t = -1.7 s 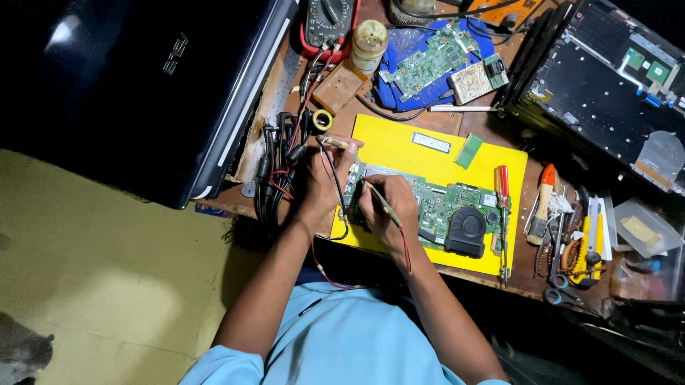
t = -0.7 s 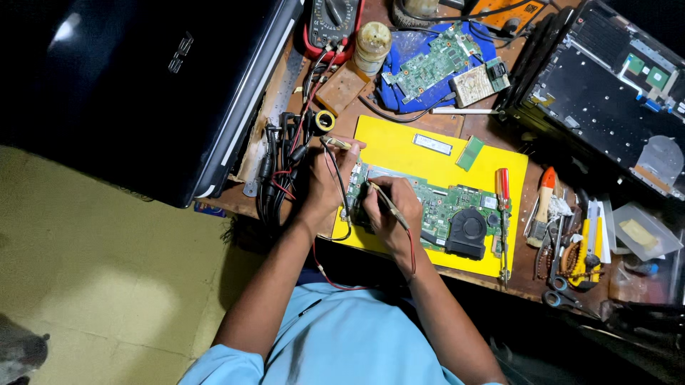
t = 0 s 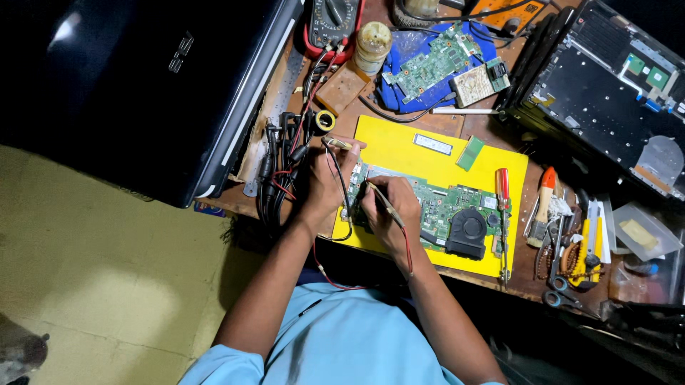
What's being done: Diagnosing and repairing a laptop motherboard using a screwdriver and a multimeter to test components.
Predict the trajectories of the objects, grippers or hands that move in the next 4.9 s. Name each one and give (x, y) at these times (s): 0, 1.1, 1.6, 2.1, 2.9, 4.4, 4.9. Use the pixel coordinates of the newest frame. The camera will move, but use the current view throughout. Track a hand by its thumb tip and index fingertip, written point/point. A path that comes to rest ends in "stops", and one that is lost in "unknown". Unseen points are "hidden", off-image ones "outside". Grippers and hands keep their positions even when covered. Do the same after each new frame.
multimeter probe with black lead: (339, 143) (339, 144) (351, 154) (346, 169) (355, 207) stops
multimeter probe with red lead: (385, 202) (385, 203) (443, 212) (451, 233) (454, 234) (488, 253) (491, 236)
left hand: (356, 145)/(362, 148) (355, 146)/(363, 147) (358, 152)/(361, 149) (353, 164)/(361, 151) (367, 191)/(365, 188) (366, 197)/(369, 192) (369, 196)/(369, 192)
right hand: (369, 189)/(371, 184) (369, 189)/(371, 183) (424, 193)/(427, 188) (437, 214)/(440, 207) (441, 215)/(444, 209) (479, 230)/(483, 226) (479, 214)/(482, 209)

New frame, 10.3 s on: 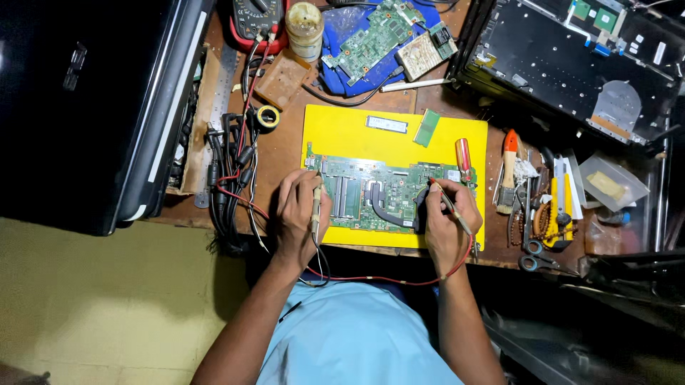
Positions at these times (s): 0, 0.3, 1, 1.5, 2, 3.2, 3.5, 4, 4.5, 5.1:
multimeter probe with black lead: (317, 204) (312, 205) (297, 220) (302, 213) stops
multimeter probe with red lead: (451, 206) (450, 206) (450, 206) (451, 206) (451, 206) (460, 211) (462, 212) stops
left hand: (320, 190)/(320, 184) (319, 188)/(317, 184) (306, 201)/(305, 197) (310, 199)/(310, 193) stops

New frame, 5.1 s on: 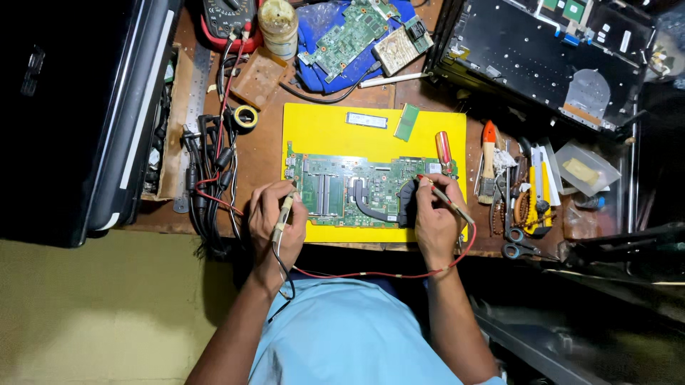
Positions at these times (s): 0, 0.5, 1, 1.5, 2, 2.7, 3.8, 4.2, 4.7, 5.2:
multimeter probe with black lead: (285, 212) (376, 166) (381, 169) (385, 168) (385, 168) (387, 166) (392, 156) (392, 150) (393, 151) (385, 158)
multimeter probe with red lead: (445, 199) (446, 180) (442, 182) (447, 182) (444, 180) (440, 182) (446, 182) stops
left hand: (294, 196)/(291, 191) (393, 166)/(391, 160) (396, 171)/(395, 164) (398, 171)/(398, 164) (399, 169)/(400, 164) (398, 170)/(399, 164) (404, 164)/(402, 155) (406, 160)/(403, 155) (408, 158)/(402, 155) (400, 165)/(397, 160)
right hand: (423, 181)/(423, 178) (426, 168)/(423, 166) (418, 169)/(416, 168) (424, 168)/(420, 167) (422, 166)/(419, 166) (420, 169)/(417, 167) (425, 169)/(421, 170) stops

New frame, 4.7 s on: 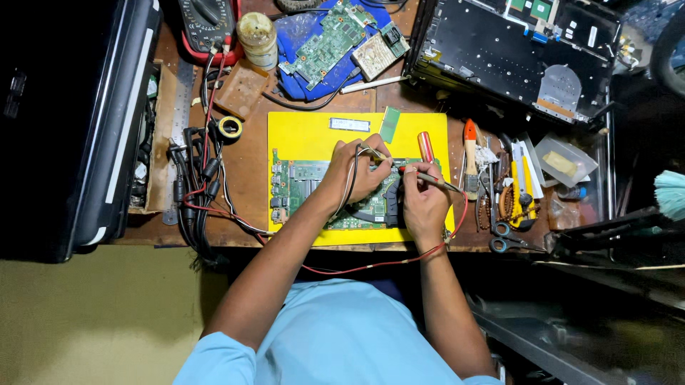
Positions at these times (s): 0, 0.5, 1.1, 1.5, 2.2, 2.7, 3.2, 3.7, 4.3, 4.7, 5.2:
multimeter probe with black lead: (377, 153) (370, 160) (371, 162) (370, 162) (370, 162) (370, 162) (359, 165) (253, 192) (253, 209) stops
multimeter probe with red lead: (430, 179) (431, 179) (430, 181) (430, 181) (429, 180) (428, 179) (428, 184) (356, 186) (320, 190) (317, 189) (314, 187)
left hand: (392, 159)/(386, 156) (384, 167)/(382, 161) (385, 167)/(384, 162) (384, 166)/(383, 162) (384, 167)/(384, 160) (383, 167)/(383, 161) (371, 166)/(372, 161) (265, 182)/(263, 174) (267, 193)/(263, 191) stops
right hand: (412, 167)/(408, 169) (412, 168)/(408, 169) (409, 169)/(405, 170) (410, 169)/(406, 170) (409, 168)/(404, 168) (409, 166)/(404, 168) (406, 169)/(402, 168) (331, 174)/(330, 166) (294, 182)/(293, 176) (291, 180)/(287, 175) (288, 180)/(285, 174)

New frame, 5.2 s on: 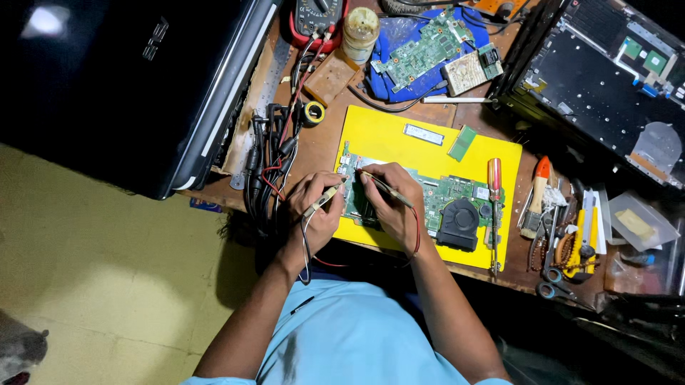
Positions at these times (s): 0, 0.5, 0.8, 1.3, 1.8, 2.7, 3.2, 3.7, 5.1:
multimeter probe with red lead: (386, 188) (386, 188) (386, 188) (387, 188) (386, 188) (383, 188) (383, 184) (448, 203) (506, 242)
red-handled screwdriver: (495, 191) (495, 191) (495, 191) (495, 191) (495, 191) (495, 191) (495, 191) (495, 191) (530, 194)
right hand: (363, 175)/(361, 169) (363, 174)/(360, 168) (363, 174)/(361, 169) (364, 175)/(361, 168) (363, 175)/(362, 168) (360, 175)/(360, 170) (361, 171)/(362, 163) (465, 197)/(435, 173) (505, 226)/(513, 213)

